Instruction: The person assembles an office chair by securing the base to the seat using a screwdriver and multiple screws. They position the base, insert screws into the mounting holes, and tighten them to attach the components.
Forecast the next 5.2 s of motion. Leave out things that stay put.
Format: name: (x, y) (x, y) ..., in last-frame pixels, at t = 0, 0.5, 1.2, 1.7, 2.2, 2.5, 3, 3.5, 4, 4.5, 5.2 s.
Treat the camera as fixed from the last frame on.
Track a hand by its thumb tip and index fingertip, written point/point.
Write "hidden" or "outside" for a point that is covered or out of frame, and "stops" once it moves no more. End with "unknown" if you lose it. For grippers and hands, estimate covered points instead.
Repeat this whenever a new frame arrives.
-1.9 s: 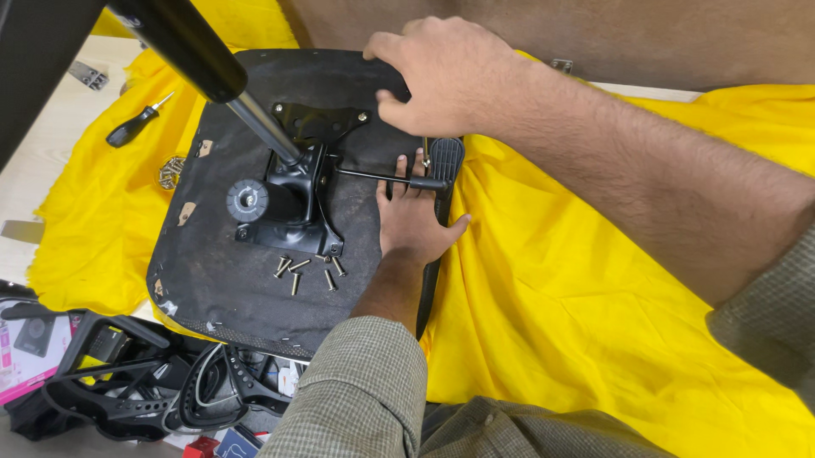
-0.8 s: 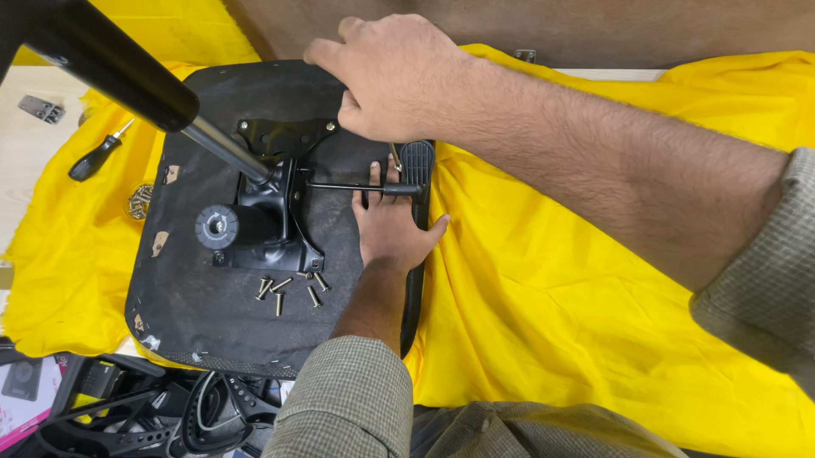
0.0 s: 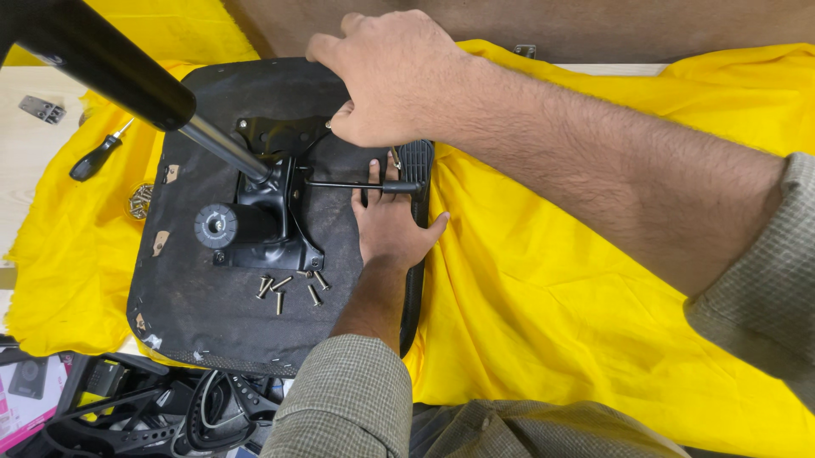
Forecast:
long black-handled screwdriver: (393, 151) (392, 145) (389, 135) (388, 131) (389, 140) (393, 149) (391, 147) (382, 148) (385, 139) (393, 117) (377, 134)
right hand: (348, 102)/(330, 51) (376, 106)/(330, 66) (341, 84)/(366, 61) (345, 75)/(348, 53) (337, 84)/(350, 65) (362, 105)/(336, 69) (347, 108)/(336, 65) (361, 117)/(351, 90) (367, 97)/(355, 71) (390, 89)/(383, 64) (378, 104)/(363, 84)

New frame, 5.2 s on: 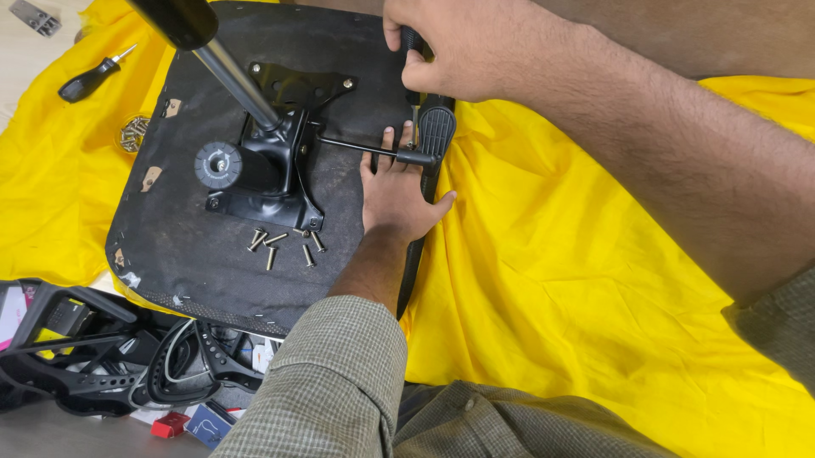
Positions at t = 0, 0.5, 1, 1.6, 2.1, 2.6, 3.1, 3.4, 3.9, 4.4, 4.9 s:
long black-handled screwdriver: (413, 94) (408, 91) (411, 86) (414, 86) (413, 83) (413, 84) (414, 82) (406, 86) (413, 65) (409, 99) (409, 92)
right hand: (419, 62)/(407, 37) (415, 62)/(401, 34) (416, 53)/(407, 27) (414, 52)/(407, 25) (413, 52)/(406, 24) (416, 55)/(406, 25) (388, 46)/(402, 25) (392, 56)/(381, 14) (414, 73)/(397, 44) (408, 64)/(392, 33) (414, 58)/(398, 28)

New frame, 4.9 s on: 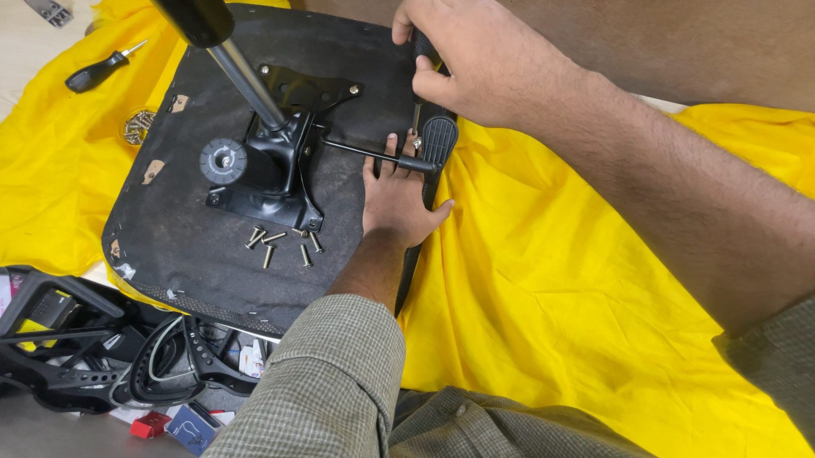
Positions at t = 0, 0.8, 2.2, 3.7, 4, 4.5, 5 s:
long black-handled screwdriver: (419, 99) (420, 94) (418, 109) (420, 97) (421, 101) (438, 90) (445, 64)
silver screw: (418, 142) (418, 142) (418, 142) (418, 142) (418, 142) (416, 139) (394, 172)
left hand: (449, 205)/(428, 159) (449, 206)/(427, 158) (449, 207)/(427, 162) (449, 208)/(426, 158) (448, 207)/(427, 159) (446, 197)/(425, 157) (419, 211)/(395, 176)
right hand: (426, 67)/(412, 36) (395, 48)/(412, 29) (397, 71)/(398, 39) (397, 40)/(405, 20) (402, 63)/(410, 40) (432, 77)/(445, 36) (435, 85)/(446, 44)

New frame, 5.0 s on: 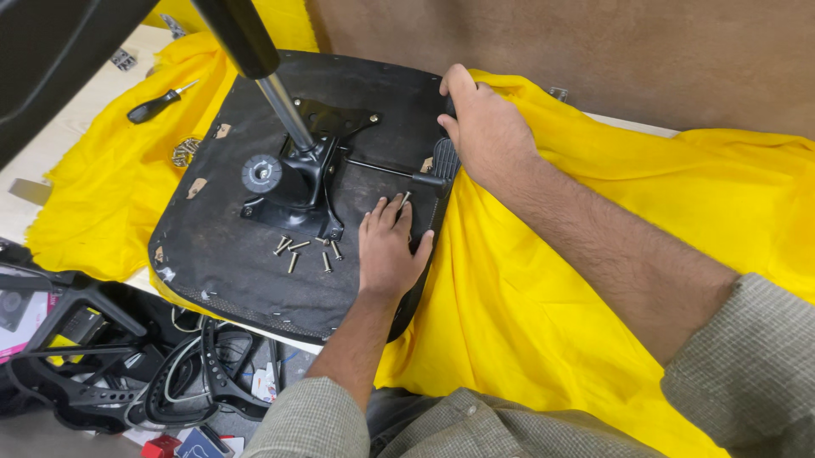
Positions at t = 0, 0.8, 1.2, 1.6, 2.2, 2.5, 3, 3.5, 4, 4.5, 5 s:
long black-handled screwdriver: (450, 107) (433, 188) (435, 172) (423, 247) (451, 254) (454, 248) (459, 251) (468, 248) (492, 232) (378, 217) (355, 222)
silver screw: (405, 198) (352, 227) (361, 218) (361, 218) (361, 218) (361, 218) (361, 218) (361, 218) (361, 218) (361, 218) (363, 237)
bunch of loose silver screws: (306, 252) (306, 252) (306, 252) (306, 252) (306, 252) (306, 252) (306, 252) (320, 245) (314, 251) (327, 258) (344, 260)
left hand: (427, 234)/(405, 203) (382, 258)/(350, 230) (324, 244)/(306, 227) (356, 282)/(311, 261) (356, 284)/(318, 262) (361, 295)/(312, 263) (358, 272)/(284, 244) (363, 250)/(341, 235) (348, 252)/(328, 236) (350, 252)/(336, 252) (356, 254)/(343, 255)
right hand: (442, 123)/(451, 91) (429, 209)/(425, 186) (453, 226)/(454, 203) (443, 295)/(436, 271) (457, 304)/(447, 287) (463, 299)/(452, 281) (461, 300)/(452, 281) (466, 300)/(460, 281) (475, 285)/(491, 252) (389, 254)/(399, 239) (385, 237)/(382, 221)

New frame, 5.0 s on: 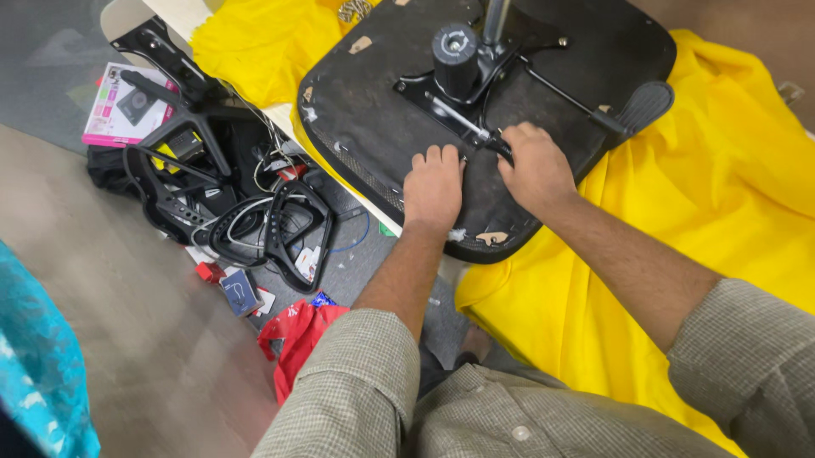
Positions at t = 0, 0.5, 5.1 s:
long black-handled screwdriver: (479, 131) (484, 129) (573, 35)
silver screw: (486, 146) (476, 166) hidden
left hand: (463, 165)/(450, 161) (464, 156)/(453, 156) (492, 174)/(439, 141)
right hand: (502, 157)/(506, 139) (486, 166)/(499, 164) (607, 18)/(597, 49)

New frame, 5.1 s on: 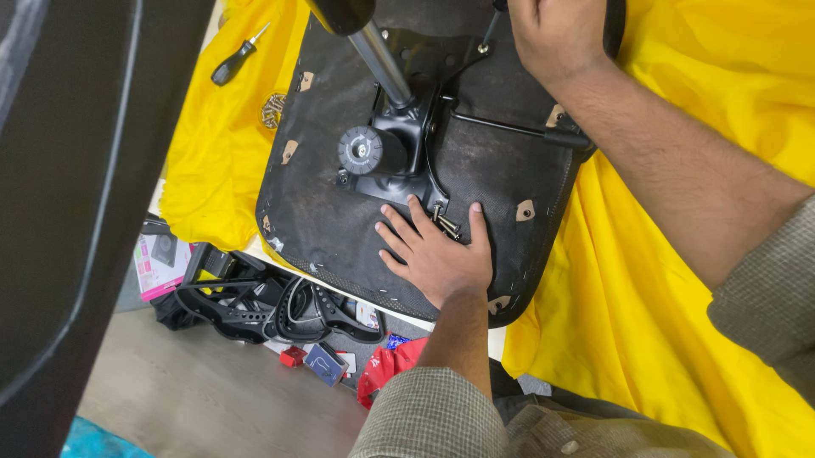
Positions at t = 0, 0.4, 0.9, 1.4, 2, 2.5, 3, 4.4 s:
long black-handled screwdriver: (494, 18) (494, 4) (489, 15) (501, 11) outside outside outside outside
right hand: outside/(529, 18) outside (478, 29)/outside (500, 7)/outside outside outside outside outside

